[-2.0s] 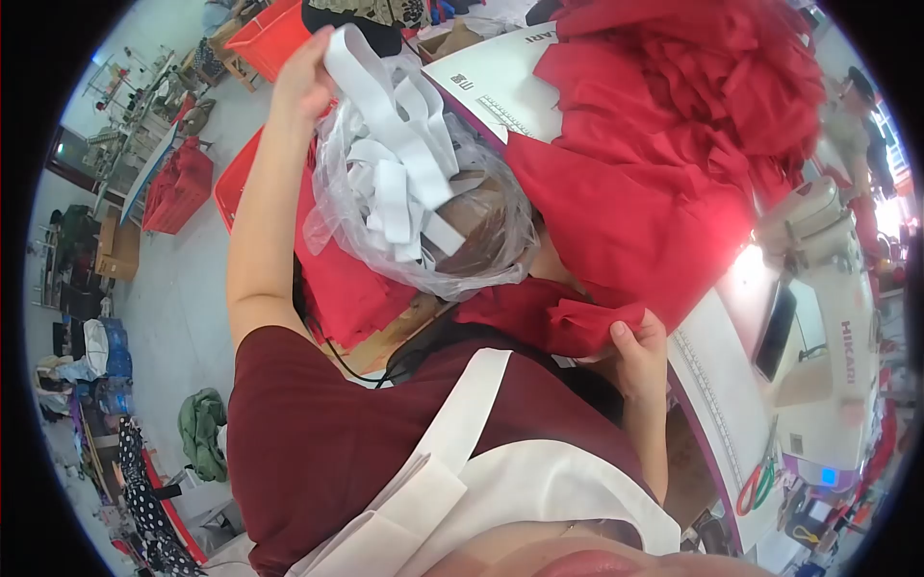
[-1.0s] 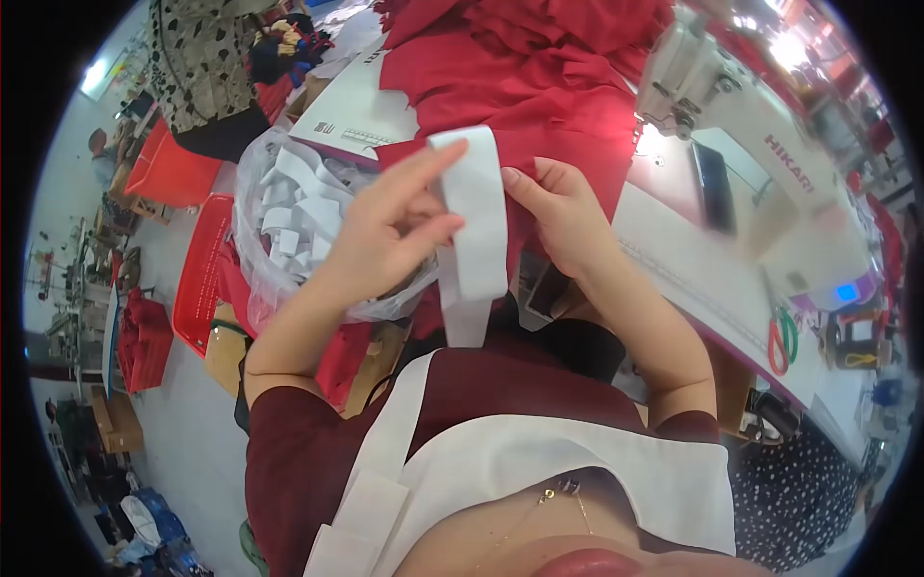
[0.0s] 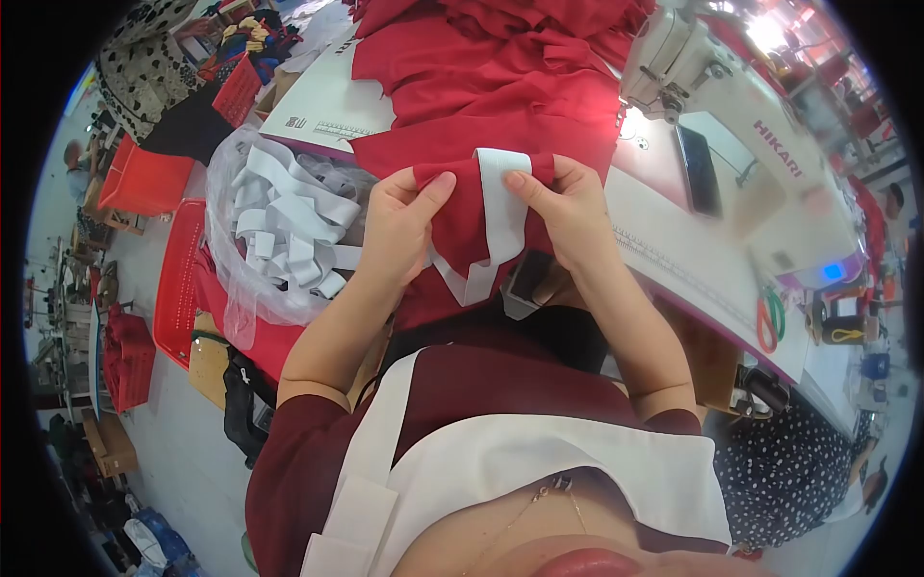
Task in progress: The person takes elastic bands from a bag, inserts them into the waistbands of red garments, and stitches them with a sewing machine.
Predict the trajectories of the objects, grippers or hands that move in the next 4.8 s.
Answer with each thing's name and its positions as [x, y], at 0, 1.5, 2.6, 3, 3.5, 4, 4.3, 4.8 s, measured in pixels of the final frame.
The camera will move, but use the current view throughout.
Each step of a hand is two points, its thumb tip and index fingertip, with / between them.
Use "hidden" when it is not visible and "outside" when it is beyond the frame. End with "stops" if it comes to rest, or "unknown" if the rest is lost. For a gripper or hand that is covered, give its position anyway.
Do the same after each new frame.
white elastic band loop: [501, 224] [496, 296] [536, 160] [531, 160] [531, 162] [510, 173] [524, 152] [528, 138]
red garment: [469, 188] [506, 205] [539, 143] [545, 142] [540, 142] [530, 139] [539, 136] [541, 122]
left hand: [445, 176]/[458, 167] [507, 258]/[505, 243] [603, 115]/[602, 111] [609, 137]/[609, 135] [609, 140]/[606, 133] [597, 141]/[598, 134] [606, 124]/[606, 119] [607, 116]/[606, 113]
right hand: [509, 174]/[505, 172] [532, 248]/[536, 225] [593, 157]/[586, 139] [613, 206]/[603, 179] [620, 173]/[613, 151] [624, 168]/[613, 151] [631, 160]/[620, 136] [634, 155]/[626, 130]

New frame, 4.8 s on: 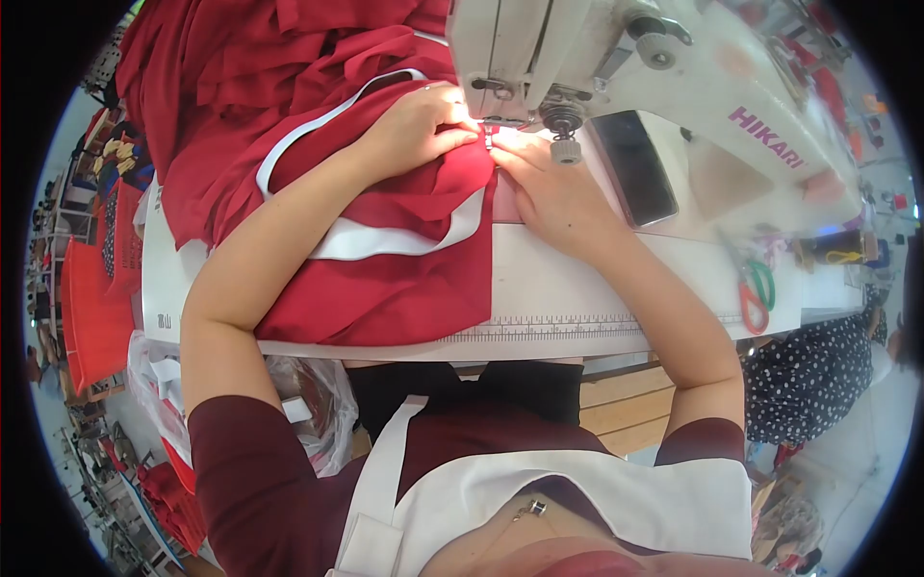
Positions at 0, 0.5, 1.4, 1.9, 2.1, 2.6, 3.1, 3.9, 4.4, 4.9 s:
white elastic band loop: [372, 239] [399, 240] [374, 291] [400, 337] [400, 348] [460, 357] [454, 383] hidden hidden hidden
red garment: [378, 205] [347, 257] [334, 355] [353, 338] [337, 329] [369, 344] [384, 389] [399, 305] [378, 272] [358, 253]
left hand: [467, 139]/[465, 132] [372, 260]/[359, 231] [375, 281]/[375, 258] [374, 405]/[388, 375] [410, 431]/[385, 406] [129, 343]/[153, 351] [384, 516]/[384, 504] [506, 335]/[496, 322] [453, 350]/[422, 355] [454, 214]/[467, 176]
right hand: [526, 185]/[502, 152] [525, 192]/[516, 180] [408, 518]/[427, 500] [462, 305]/[424, 289] [473, 298]/[433, 276] [455, 390]/[417, 385] [465, 405]/[411, 409] [489, 387]/[487, 370] [523, 325]/[516, 317] [487, 342]/[468, 322]

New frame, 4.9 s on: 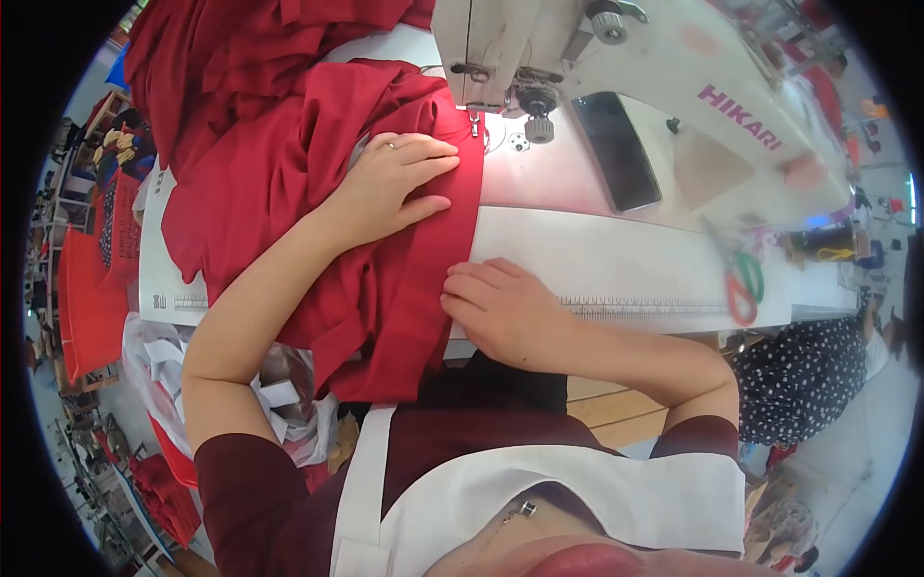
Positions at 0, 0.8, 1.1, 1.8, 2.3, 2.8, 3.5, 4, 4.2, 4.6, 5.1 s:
white elastic band loop: hidden hidden [411, 191] [387, 245] [370, 291] [380, 286] [388, 269] [362, 313] [341, 291] [354, 219] hidden
red garment: [346, 231] [347, 215] [326, 249] [342, 239] [340, 307] [339, 300] [362, 291] [329, 253] [333, 233] [338, 204] [331, 180]
left hand: [439, 197]/[452, 160] [414, 151]/[396, 135] [377, 183]/[367, 168] [310, 266]/[298, 248] [376, 403]/[378, 378] [348, 431]/[357, 412] [474, 322]/[475, 301] [463, 208]/[469, 182] [447, 198]/[460, 161] [451, 135]/[453, 112] [415, 178]/[395, 159]
right hand: [469, 321]/[449, 300] [512, 217]/[487, 187] [481, 296]/[458, 285] [450, 393]/[440, 385] [477, 288]/[438, 271] [424, 361]/[393, 354] [481, 301]/[476, 298] [487, 346]/[470, 329] [472, 341]/[450, 322] [486, 260]/[469, 246] [503, 232]/[484, 216]

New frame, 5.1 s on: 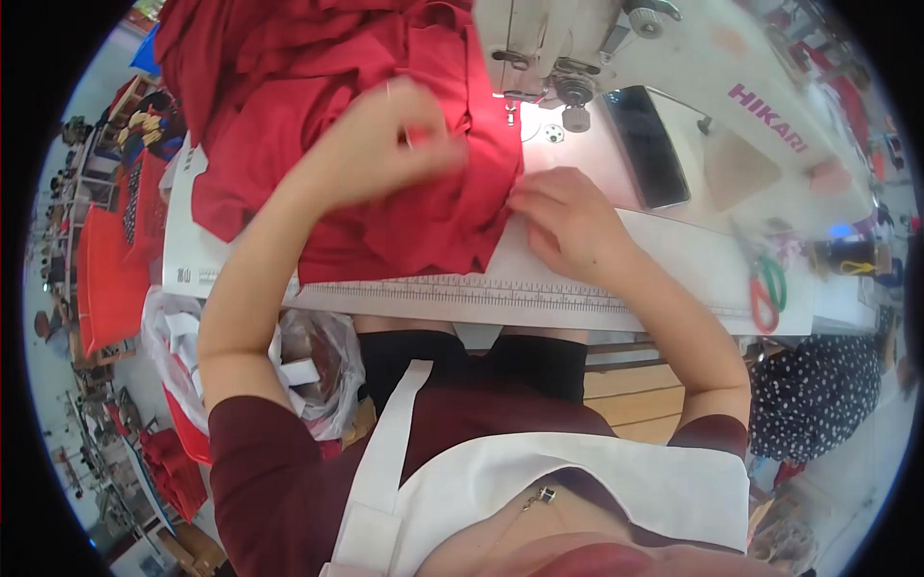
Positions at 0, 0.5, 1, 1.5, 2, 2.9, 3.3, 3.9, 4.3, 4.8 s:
red garment: [368, 159] [350, 192] [375, 345] [383, 242] [379, 249] [382, 332] [396, 307] [393, 257] [377, 261] [367, 218]
left hand: [453, 160]/[433, 141] [386, 105]/[367, 49] [402, 251]/[389, 235] [359, 180]/[349, 169] [395, 203]/[391, 182] [320, 485]/[340, 412] [339, 369]/[343, 324] [504, 282]/[503, 277] [475, 246]/[462, 227] [486, 168]/[494, 137]
right hand: [536, 219]/[519, 202] [411, 173]/[413, 153] [465, 506]/[468, 495] [499, 328]/[507, 279] [509, 311]/[516, 250] [434, 347]/[364, 334] [451, 364]/[421, 340] [507, 331]/[503, 314] [533, 288]/[519, 276] [516, 274]/[498, 260]

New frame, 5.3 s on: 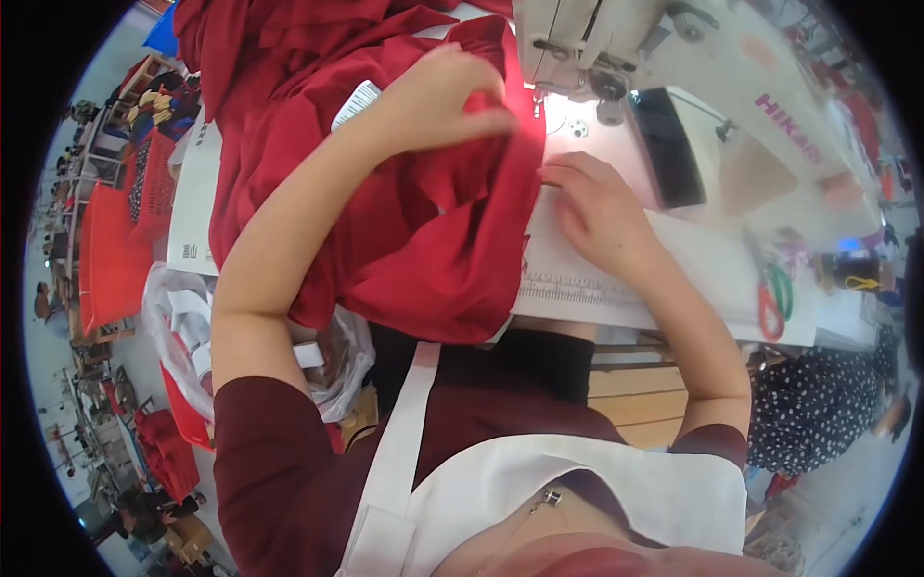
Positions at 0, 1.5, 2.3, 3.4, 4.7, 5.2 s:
white elastic band loop: hidden hidden hidden [479, 128] [527, 168] [509, 226]
red garment: [390, 188] [411, 218] [396, 197] [394, 199] [377, 183] [394, 189]
left hand: [507, 125]/[494, 102] [527, 270]/[522, 260] [504, 171]/[518, 136] [409, 95]/[395, 100] [439, 243]/[446, 187] [386, 306]/[424, 273]
right hand: [568, 202]/[550, 177] [550, 290]/[551, 265] [528, 285]/[511, 261] [521, 204]/[520, 174] [553, 266]/[563, 237] [481, 346]/[478, 331]

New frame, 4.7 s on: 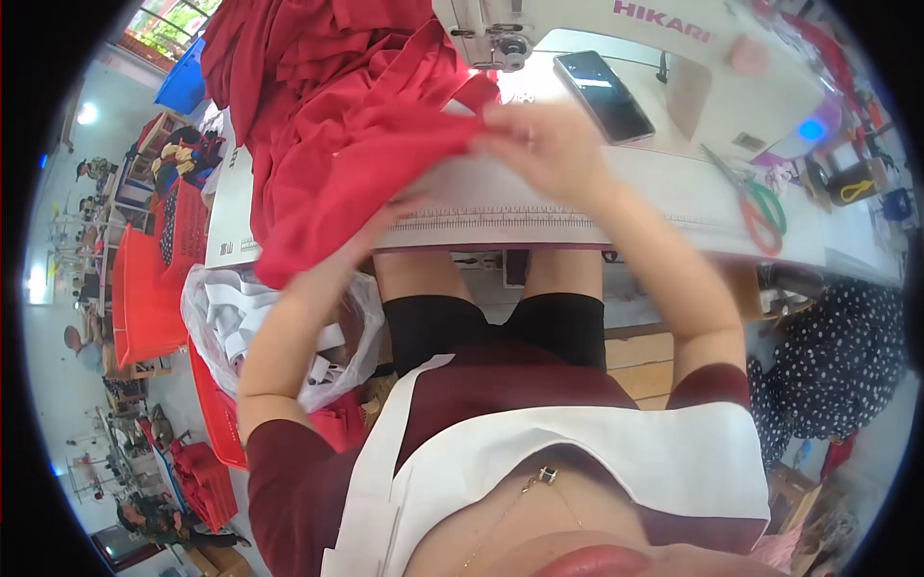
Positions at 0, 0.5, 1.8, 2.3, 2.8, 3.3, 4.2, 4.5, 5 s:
white elastic band loop: [459, 108] [457, 152] [457, 152] [457, 152] [434, 155] [438, 123] [448, 197] [458, 202] [457, 200]
red garment: [368, 151] [385, 163] [390, 167] [390, 167] [370, 183] [376, 175] [367, 180] [369, 178] [381, 178]
left hand: [415, 183]/[418, 148] [377, 232]/[406, 207] [213, 536]/[255, 574] [238, 499]/[278, 522] [328, 200]/[347, 179] [370, 197]/[335, 188] [417, 206]/[393, 193] [406, 201]/[394, 188] [341, 185]/[367, 166]
right hand: [473, 147]/[478, 130] [468, 279]/[463, 264] [452, 253]/[445, 243] [467, 218]/[460, 200] [446, 172]/[434, 171] [432, 153]/[422, 158] [448, 219]/[428, 205] [448, 230]/[434, 218] [443, 237]/[430, 229]

